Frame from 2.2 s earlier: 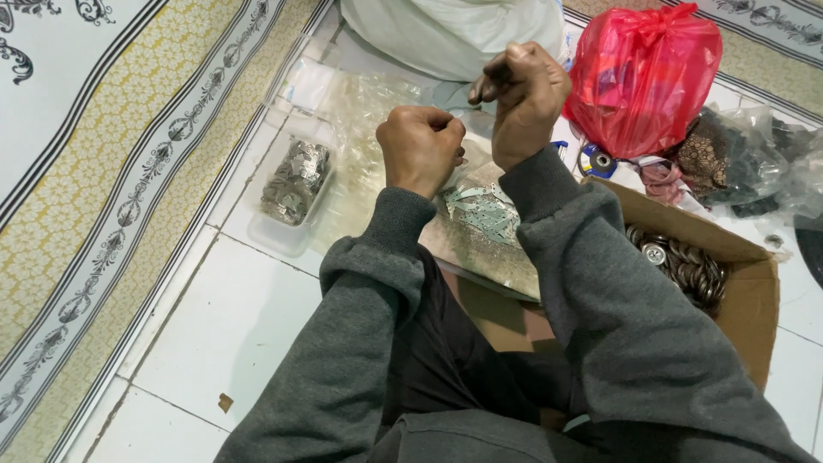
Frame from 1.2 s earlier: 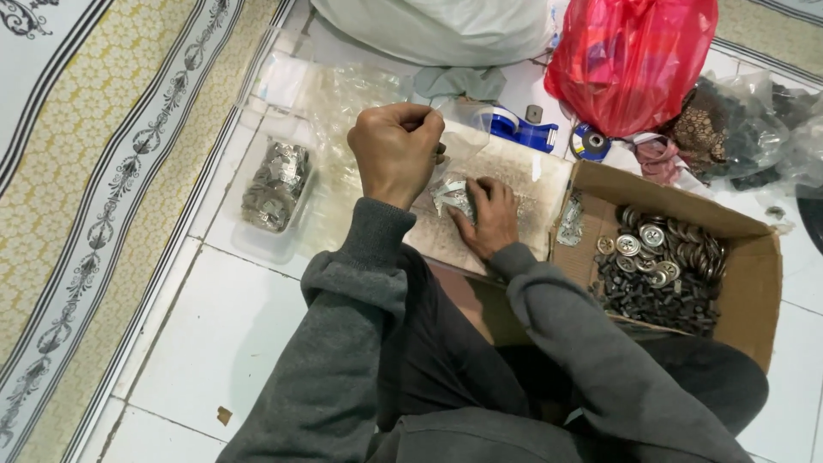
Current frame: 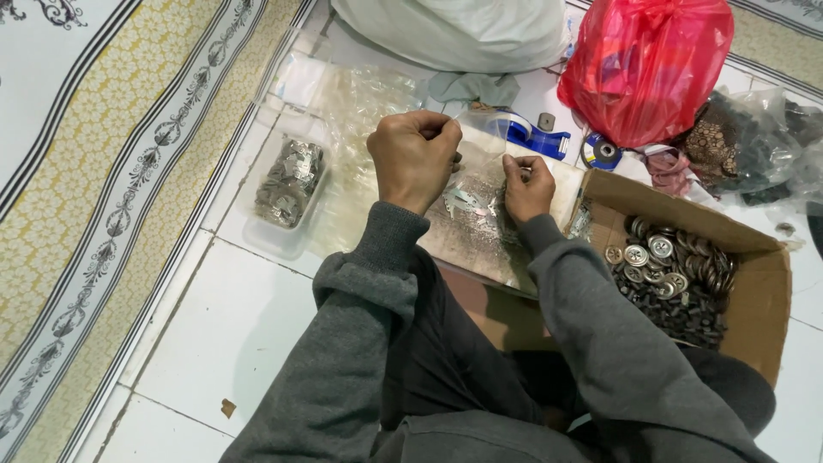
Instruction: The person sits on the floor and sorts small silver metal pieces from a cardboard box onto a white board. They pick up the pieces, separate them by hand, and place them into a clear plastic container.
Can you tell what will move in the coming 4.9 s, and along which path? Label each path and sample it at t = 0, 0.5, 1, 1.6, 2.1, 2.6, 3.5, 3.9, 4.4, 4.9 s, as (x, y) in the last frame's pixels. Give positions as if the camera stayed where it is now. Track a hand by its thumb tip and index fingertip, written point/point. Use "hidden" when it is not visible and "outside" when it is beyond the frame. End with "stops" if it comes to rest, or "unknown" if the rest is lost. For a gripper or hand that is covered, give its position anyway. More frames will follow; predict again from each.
small clear plastic bag: (477, 139) (479, 137) (473, 140) (470, 141) (468, 140) (461, 135) (459, 124) (460, 129) (470, 133) (466, 135)
handful of flat silver metal pieces: (523, 175) (559, 152) (520, 90) (493, 102) (490, 101) hidden hidden hidden hidden hidden
handful of flat silver metal pieces: (468, 203) (468, 203) (468, 203) (468, 203) (468, 203) (468, 203) (459, 198) (470, 186) (485, 202) (501, 200)
left hand: (453, 129)/(456, 125) (451, 136)/(449, 124) (458, 138)/(450, 124) (459, 134)/(451, 123) (451, 128)/(453, 128) (441, 127)/(428, 131) (436, 124)/(441, 123) (425, 124)/(433, 119) (441, 130)/(444, 128) (430, 135)/(426, 130)
right hand: (509, 155)/(516, 162) (568, 105)/(555, 136) (532, 25)/(534, 58) (501, 45)/(531, 86) (503, 48)/(526, 86) (467, 109)/(482, 120) (427, 209)/(491, 168) (459, 192)/(462, 185) (472, 208)/(491, 193) (492, 187)/(507, 202)

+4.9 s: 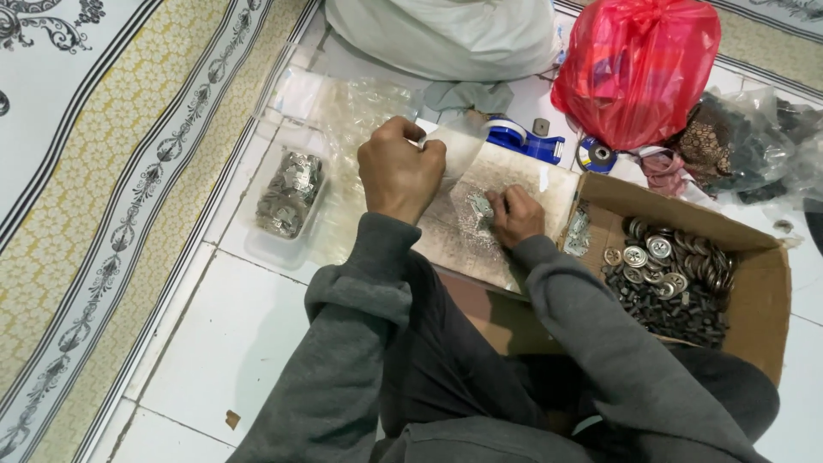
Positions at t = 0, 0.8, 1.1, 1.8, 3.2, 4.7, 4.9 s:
handful of flat silver metal pieces: (496, 206) (526, 107) (508, 106) (460, 103) (463, 96) hidden hidden
small bunch of flat silver metal pieces: hidden (472, 214) (472, 214) (472, 214) (472, 214) (486, 205) (488, 205)
left hand: (423, 145)/(419, 140) (431, 141)/(436, 147) stops
right hand: (487, 194)/(503, 208) (570, 31)/(547, 80) (451, 37)/(480, 78) outside/(497, 48) (495, 28)/(484, 84) (475, 222)/(485, 191) (478, 214)/(484, 204)

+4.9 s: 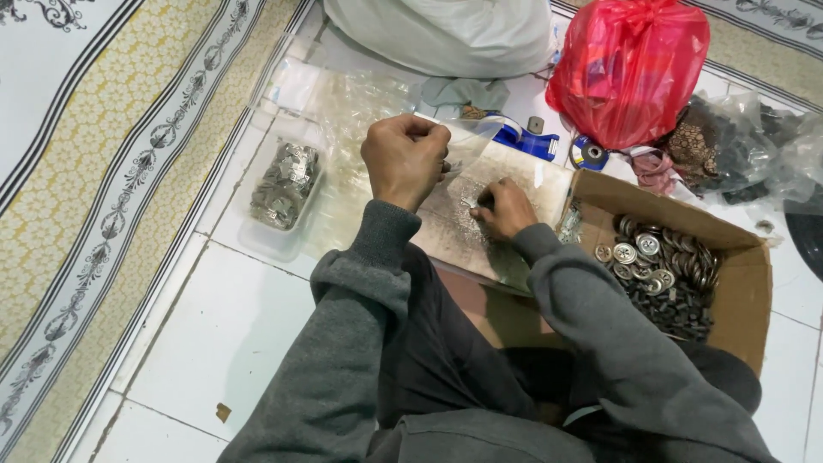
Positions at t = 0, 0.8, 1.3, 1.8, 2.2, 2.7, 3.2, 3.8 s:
small bunch of flat silver metal pieces: (485, 201) (509, 179) (473, 112) (462, 115) (458, 115) (473, 109) hidden hidden
left hand: (436, 136)/(443, 136) (439, 137)/(438, 134) (449, 135)/(440, 129) stops
right hand: (476, 209)/(482, 199) (500, 160)/(509, 152) (474, 96)/(491, 83) (473, 112)/(484, 102) (463, 120)/(477, 109) (473, 120)/(486, 105) (481, 123)/(486, 107) (511, 247)/(531, 223)

